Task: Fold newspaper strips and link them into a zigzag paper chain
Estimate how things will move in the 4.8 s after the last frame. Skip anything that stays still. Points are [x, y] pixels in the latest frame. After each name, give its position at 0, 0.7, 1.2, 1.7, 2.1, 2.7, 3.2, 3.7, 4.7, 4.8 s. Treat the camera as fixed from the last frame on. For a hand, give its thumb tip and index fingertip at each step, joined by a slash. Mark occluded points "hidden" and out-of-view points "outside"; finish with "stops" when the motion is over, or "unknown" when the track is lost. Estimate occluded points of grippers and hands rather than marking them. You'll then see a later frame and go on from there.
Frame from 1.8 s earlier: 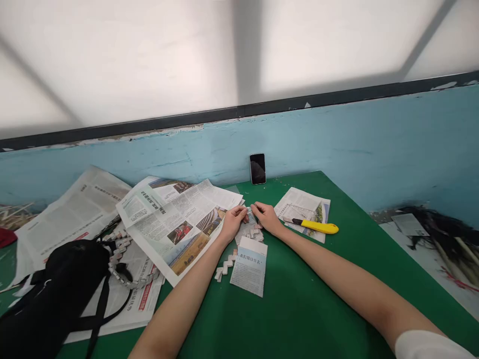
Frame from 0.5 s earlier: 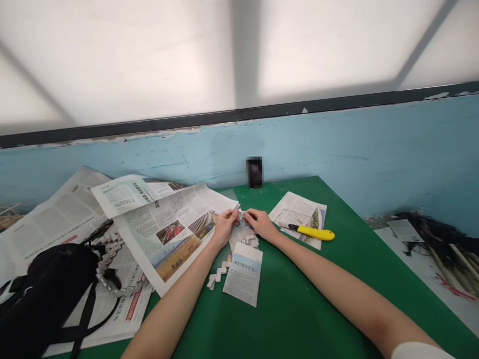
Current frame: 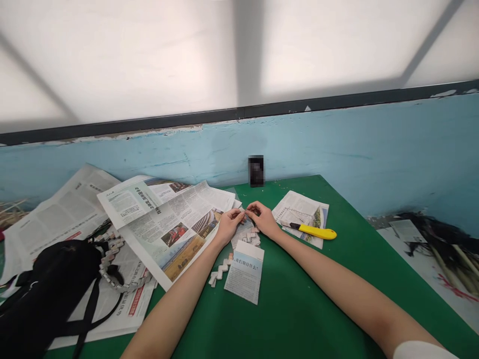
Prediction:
right hand: [246, 211]/[248, 211] [246, 211]/[247, 213] [247, 211]/[247, 217] [250, 208]/[250, 210] [251, 207]/[252, 210] [251, 209]/[250, 210] [250, 211]/[250, 214] [244, 213]/[247, 217] [244, 214]/[245, 224] [244, 214]/[245, 224]

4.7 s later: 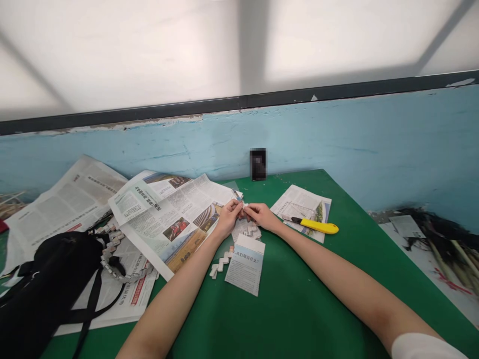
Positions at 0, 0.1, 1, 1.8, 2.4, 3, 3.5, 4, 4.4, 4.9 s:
left hand: [243, 203]/[240, 208] [243, 203]/[240, 208] [251, 211]/[252, 214] [247, 207]/[247, 219] [246, 207]/[247, 215] [249, 208]/[251, 214] [250, 209]/[251, 216] [250, 210]/[251, 220] [250, 208]/[251, 217] [247, 209]/[249, 203]
right hand: [244, 208]/[245, 218] [245, 208]/[246, 217] [248, 206]/[247, 207] [251, 208]/[245, 206] [253, 209]/[244, 207] [250, 205]/[249, 207] [249, 205]/[248, 208] [248, 205]/[249, 209] [248, 205]/[249, 208] [246, 210]/[244, 211]

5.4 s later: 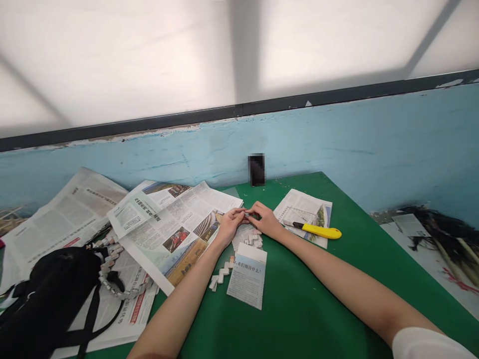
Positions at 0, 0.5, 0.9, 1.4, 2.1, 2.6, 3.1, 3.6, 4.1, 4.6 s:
zigzag newspaper chain: [231, 262] [231, 262] [231, 262] [231, 262] [231, 262] [231, 262] [232, 259] [235, 250] [239, 246] [244, 246]
folded newspaper strip: [245, 212] [248, 213] [248, 214] [245, 214] [245, 213] [248, 213] [259, 202] [258, 201] [256, 204] [250, 208]
left hand: [245, 213]/[247, 210] [246, 214]/[245, 211] [246, 214]/[246, 213] [248, 217]/[245, 221] [246, 214]/[243, 220] [249, 214]/[248, 218] [262, 235]/[261, 224] [245, 212]/[238, 212] [234, 208]/[242, 204] [244, 212]/[242, 206]
right hand: [247, 215]/[247, 216] [246, 216]/[250, 216] [249, 215]/[254, 221] [246, 224]/[250, 228] [248, 221]/[249, 229] [249, 213]/[250, 220] [262, 198]/[258, 201] [258, 201]/[254, 203] [254, 204]/[257, 205] [251, 208]/[253, 208]

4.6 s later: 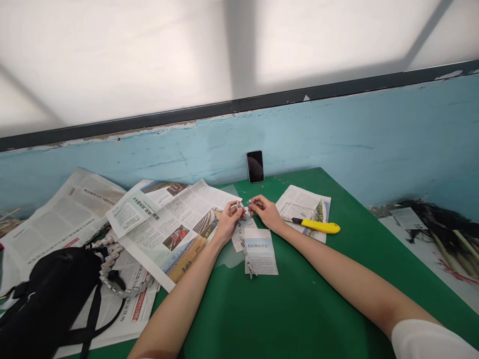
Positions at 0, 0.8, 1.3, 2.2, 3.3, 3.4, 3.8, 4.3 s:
right hand: [250, 205]/[252, 205] [248, 214]/[251, 214] [249, 216]/[250, 216] [249, 214]/[249, 214] [250, 215]/[251, 218] [250, 215]/[251, 218] [250, 213]/[252, 216] [248, 214]/[249, 213]

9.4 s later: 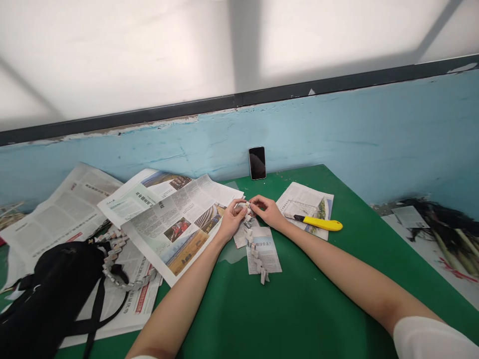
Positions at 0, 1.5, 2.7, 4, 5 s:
left hand: [248, 208]/[246, 204] [246, 206]/[244, 202] [246, 206]/[243, 202] [247, 209]/[241, 210] [248, 210]/[240, 213]
right hand: [251, 205]/[250, 206] [250, 204]/[252, 206] [249, 205]/[252, 211] [250, 211]/[250, 217] [250, 213]/[250, 218]

